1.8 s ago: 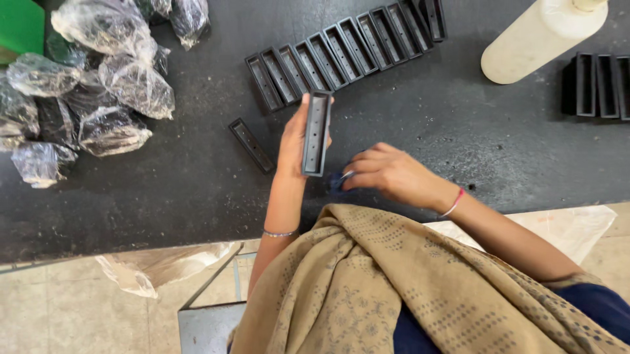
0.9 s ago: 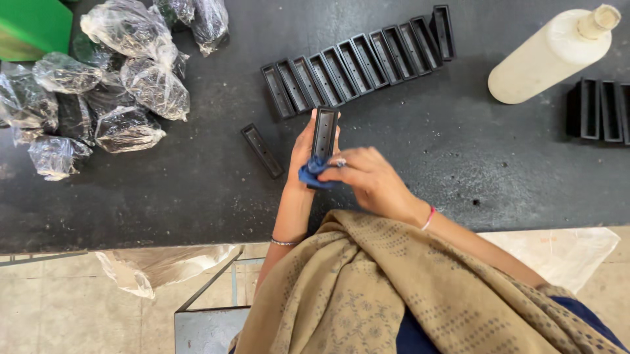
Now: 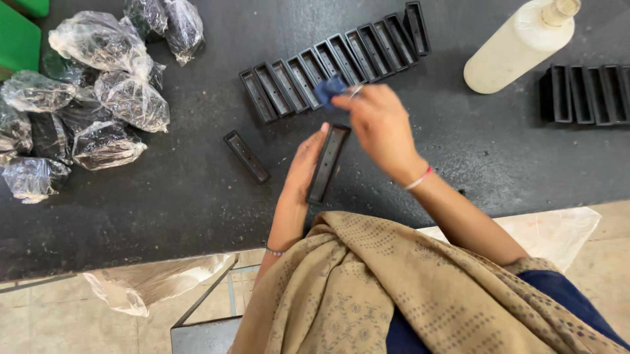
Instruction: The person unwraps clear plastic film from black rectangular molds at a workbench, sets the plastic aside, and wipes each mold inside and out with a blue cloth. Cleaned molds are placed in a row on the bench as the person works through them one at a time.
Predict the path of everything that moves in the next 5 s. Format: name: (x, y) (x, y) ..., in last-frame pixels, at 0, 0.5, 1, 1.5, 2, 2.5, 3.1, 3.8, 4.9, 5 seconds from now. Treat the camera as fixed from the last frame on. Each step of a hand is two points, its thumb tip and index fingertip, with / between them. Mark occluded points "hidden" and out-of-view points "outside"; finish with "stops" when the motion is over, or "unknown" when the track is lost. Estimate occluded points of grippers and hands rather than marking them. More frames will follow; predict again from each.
blue cloth: (331, 91) (301, 150) (308, 189) (326, 200) (343, 188) (363, 169) outside (416, 112) stops
black rectangular mold: (328, 164) (324, 144) (310, 145) (248, 139) (234, 173) (231, 157) (215, 146) outside outside outside
black rectangular mold: (246, 157) (246, 157) (246, 157) (246, 157) (246, 157) (246, 157) (230, 142) outside outside outside
left hand: (323, 130)/(336, 141) (310, 114)/(323, 119) (295, 114)/(320, 116) (222, 121)/(247, 108) (212, 155)/(209, 144) (259, 155)/(225, 157) (243, 160)/(224, 151) (276, 3)/outside (264, 110)/(255, 118) (261, 109)/(254, 117)
right hand: (357, 110)/(340, 96) (332, 161)/(313, 154) (344, 184)/(320, 186) (350, 199)/(334, 197) (357, 195)/(347, 187) (374, 176)/(366, 166) (406, 12)/outside (418, 124)/(419, 109) (417, 117)/(420, 105) (417, 116)/(421, 104)

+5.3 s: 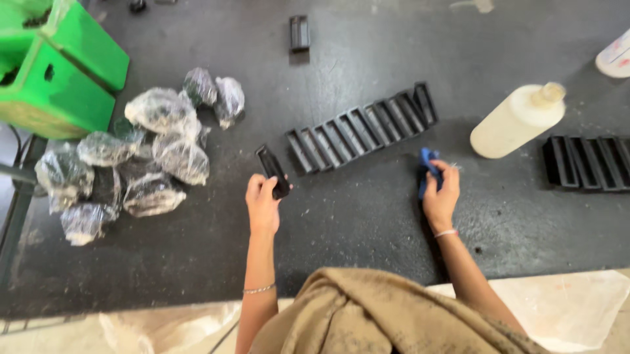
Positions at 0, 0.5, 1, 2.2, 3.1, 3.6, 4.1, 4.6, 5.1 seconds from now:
blue cloth: (429, 169) (377, 174) (316, 221) (322, 219) (317, 264) (335, 159) (344, 210) (316, 185) (358, 205)
black rectangular mold: (273, 171) (322, 199) (334, 187) (322, 186) (310, 189) (340, 205) (300, 191) (302, 191) (293, 195)
left hand: (274, 176)/(269, 183) (313, 184)/(316, 165) (323, 175)/(330, 157) (306, 172)/(316, 155) (296, 175)/(302, 157) (321, 180)/(331, 163) (294, 178)/(305, 169) (289, 175)/(291, 157) (284, 174)/(286, 164)
right hand: (432, 173)/(435, 164) (383, 183)/(381, 165) (342, 226)/(324, 224) (344, 229)/(329, 221) (340, 265)/(325, 266) (359, 184)/(343, 170) (359, 218)/(346, 207) (326, 211)/(316, 186) (366, 211)/(356, 194)

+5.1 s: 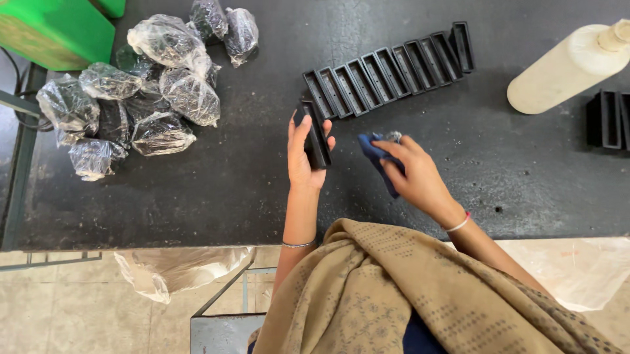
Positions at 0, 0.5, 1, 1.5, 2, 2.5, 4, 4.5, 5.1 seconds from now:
blue cloth: (379, 155) (360, 111) (332, 207) (363, 190) (393, 168) (358, 127) (458, 153) (457, 161) (459, 181)
black rectangular mold: (314, 136) (336, 147) (321, 142) (307, 143) (307, 147) (339, 152) (311, 118) (316, 81) outside
left hand: (301, 118)/(302, 109) (319, 131)/(337, 116) (304, 115)/(324, 95) (293, 120)/(313, 91) (296, 125)/(319, 98) (328, 127)/(355, 110) (276, 101)/(305, 94) (301, 61)/(315, 64) outside
right hand: (386, 163)/(377, 143) (364, 121)/(361, 96) (371, 208)/(338, 206) (386, 200)/(366, 192) (411, 177)/(397, 165) (376, 144)/(366, 128) (463, 155)/(464, 141) (462, 166)/(463, 153) (463, 186)/(466, 173)

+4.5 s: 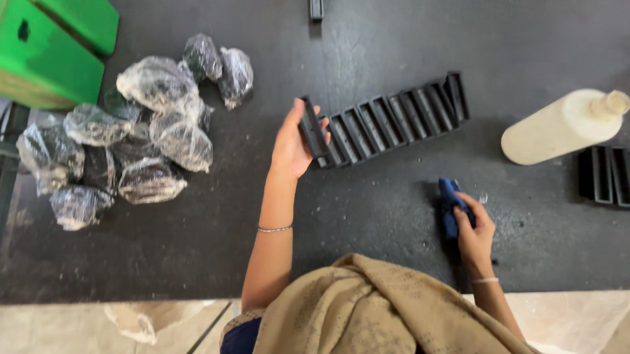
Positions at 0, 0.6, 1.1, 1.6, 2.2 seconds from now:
blue cloth: (452, 204) (454, 223) (454, 221) (453, 221) (442, 217)
black rectangular mold: (312, 128) (293, 11) (298, 14) (302, 10) outside
left hand: (297, 106)/(310, 106) (308, 14)/outside (303, 5)/outside (302, 13)/(293, 5) (429, 63)/(452, 63)
right hand: (457, 209)/(458, 195) (458, 228)/(460, 215) (459, 226)/(461, 213) (458, 225)/(460, 213) (446, 224)/(448, 210)

